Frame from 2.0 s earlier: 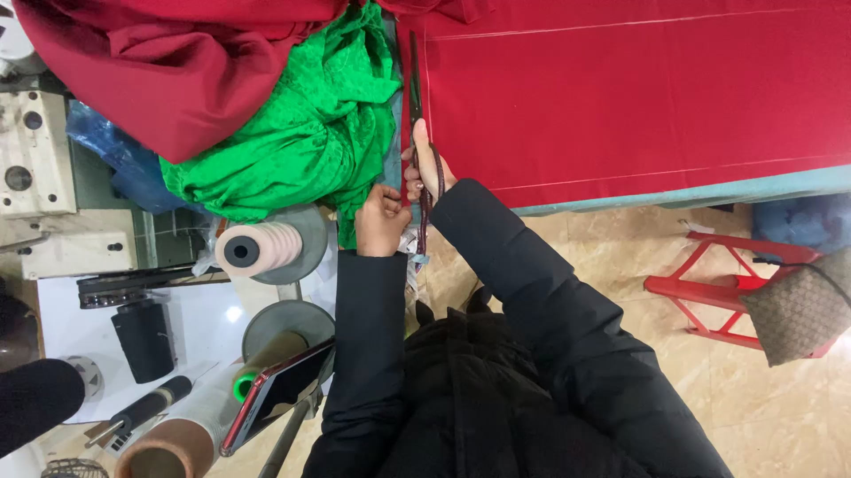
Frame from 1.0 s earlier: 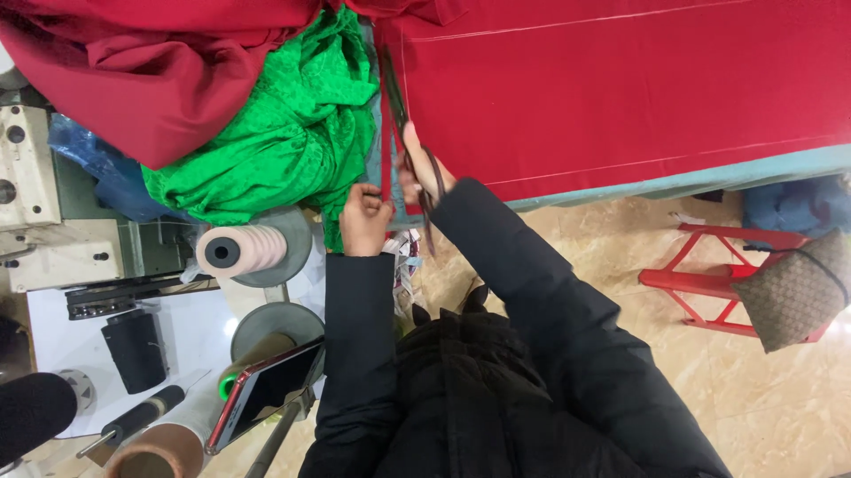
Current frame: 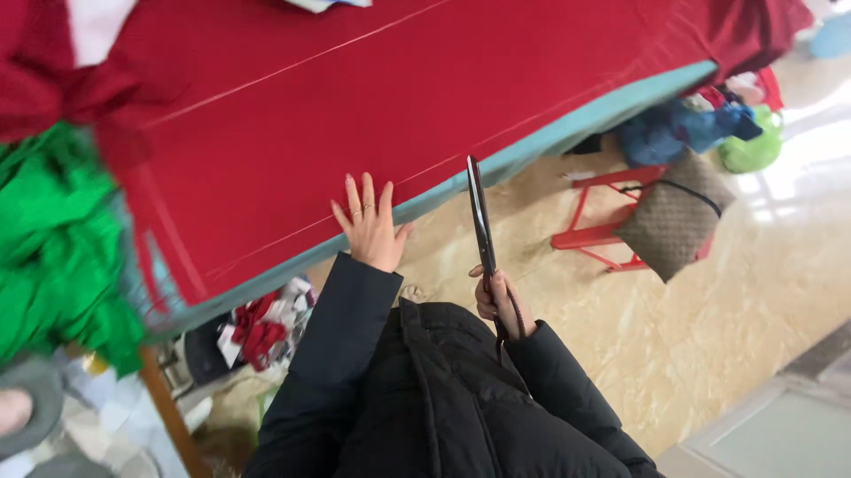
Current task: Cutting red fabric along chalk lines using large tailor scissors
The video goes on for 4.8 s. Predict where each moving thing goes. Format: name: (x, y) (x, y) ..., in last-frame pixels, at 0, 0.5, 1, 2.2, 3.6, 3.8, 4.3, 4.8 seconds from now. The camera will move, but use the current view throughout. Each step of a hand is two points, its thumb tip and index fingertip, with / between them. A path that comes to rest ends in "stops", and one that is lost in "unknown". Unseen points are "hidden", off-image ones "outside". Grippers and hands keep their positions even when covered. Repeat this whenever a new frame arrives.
large tailor scissors: (488, 259) (579, 234) (619, 166) (639, 155) (597, 103) (594, 106) (595, 106) (596, 99)
left hand: (410, 229)/(389, 184) (485, 197)/(489, 149) (537, 136)/(551, 102) (575, 97)/(573, 97) (579, 84)/(579, 80) stops
right hand: (499, 271)/(472, 273) (591, 244)/(559, 236) (632, 176)/(600, 168) (660, 160)/(621, 158) (610, 100)/(580, 109) (608, 102)/(576, 113) (608, 100)/(575, 115) (606, 91)/(575, 107)

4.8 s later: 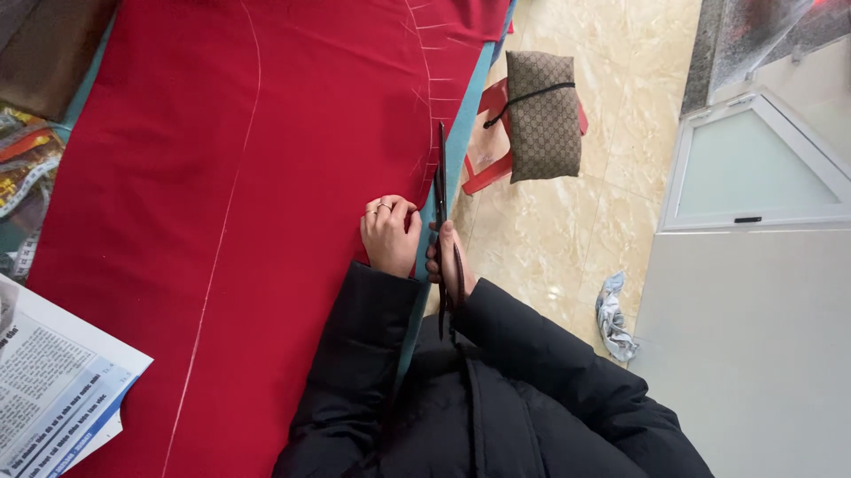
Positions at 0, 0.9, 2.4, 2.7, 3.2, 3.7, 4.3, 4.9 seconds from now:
large tailor scissors: (443, 219) (445, 210) (449, 182) (449, 174) (449, 167) (449, 156) (455, 138) (456, 121)
right hand: (450, 221)/(428, 227) (448, 212)/(426, 222) (451, 182)/(432, 202) (452, 173)/(432, 194) (453, 164)/(430, 189) (453, 153)/(433, 180) (459, 135)/(442, 167) (461, 120)/(442, 153)

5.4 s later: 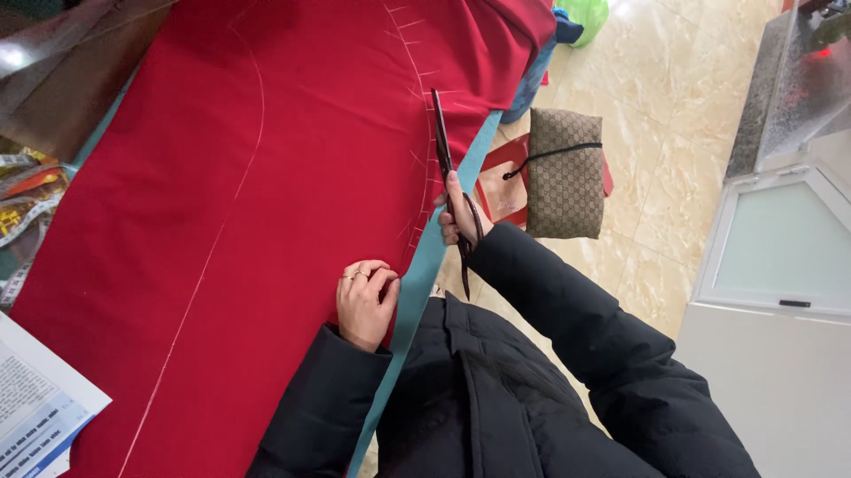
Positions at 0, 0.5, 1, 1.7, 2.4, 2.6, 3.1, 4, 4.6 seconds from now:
large tailor scissors: (448, 174) (448, 169) (450, 154) (452, 134) (452, 113) (453, 112) (446, 98) (443, 72) (436, 57)
left hand: (397, 280)/(394, 280) (397, 279)/(394, 279) (398, 276)/(394, 277) (415, 154)/(402, 153) (406, 109)/(393, 97) stops
right hand: (452, 170)/(435, 202) (452, 164)/(436, 198) (455, 152)/(437, 186) (458, 132)/(442, 168) (453, 112)/(445, 148) (454, 110)/(447, 146) (449, 100)/(442, 135) (446, 67)/(442, 108) (438, 55)/(438, 93)

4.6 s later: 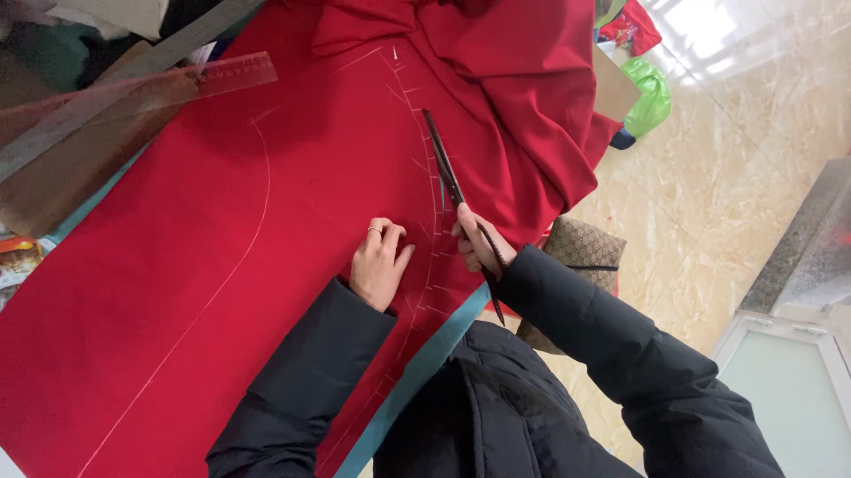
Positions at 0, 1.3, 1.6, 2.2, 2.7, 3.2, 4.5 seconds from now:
large tailor scissors: (457, 202) (451, 160) (451, 150) (453, 137) (450, 122) (448, 116) (524, 234)
right hand: (459, 206)/(450, 233) (453, 162)/(450, 192) (451, 150)/(450, 183) (453, 140)/(454, 171) (449, 126)/(454, 157) (445, 120)/(452, 151) (521, 252)/(521, 251)

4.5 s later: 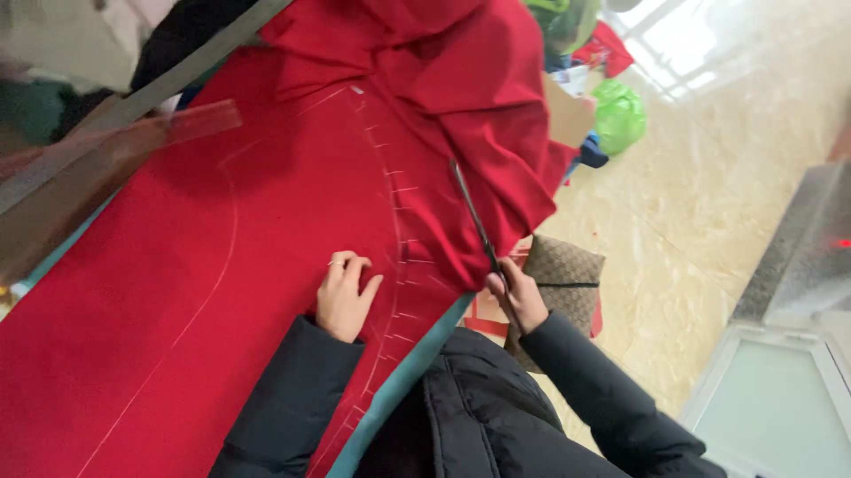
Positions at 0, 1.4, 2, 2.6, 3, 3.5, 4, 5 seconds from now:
large tailor scissors: (491, 256) (531, 98) (457, 274) (420, 312) (416, 298) (418, 307) (416, 312) (414, 322)
left hand: (379, 278)/(368, 268) (371, 409)/(364, 406) (395, 414)/(383, 423) (394, 405)/(379, 403) (392, 407)/(377, 405) (392, 408)/(378, 405) (392, 402)/(379, 402) (383, 412)/(378, 409)
right hand: (488, 274)/(490, 273) (517, 125)/(526, 94) (475, 268)/(453, 279) (436, 306)/(427, 310) (434, 290)/(423, 297) (431, 306)/(423, 311) (426, 308)/(438, 305) (421, 318)/(439, 313)

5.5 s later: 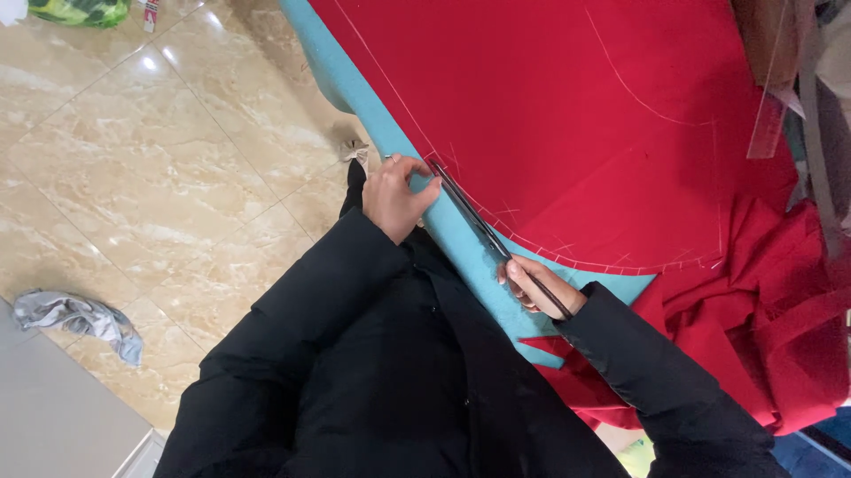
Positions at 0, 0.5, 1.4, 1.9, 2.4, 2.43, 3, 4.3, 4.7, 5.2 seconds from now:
large tailor scissors: (503, 252) (492, 238) (483, 221) (483, 216) (466, 194) (466, 194) (450, 169) (414, 112) (411, 107) (384, 68)
chalk-marked red fabric: (485, 64) (483, 65) (479, 59) (475, 55) (475, 54) (474, 53) (472, 51) (465, 33) (464, 32) (462, 25)
left hand: (439, 181)/(426, 176) (431, 179)/(426, 177) (430, 175)/(422, 174) (428, 175)/(423, 175) (425, 179)/(419, 179) (425, 179)/(419, 179) (423, 181)/(414, 182) (416, 189)/(409, 186) stops
right hand: (510, 262)/(501, 282) (499, 248)/(488, 268) (490, 228)/(481, 248) (490, 225)/(487, 248) (472, 197)/(469, 226) (471, 199)/(469, 227) (455, 172)/(453, 202) (416, 109)/(418, 149) (414, 104)/(419, 146) (384, 62)/(390, 112)

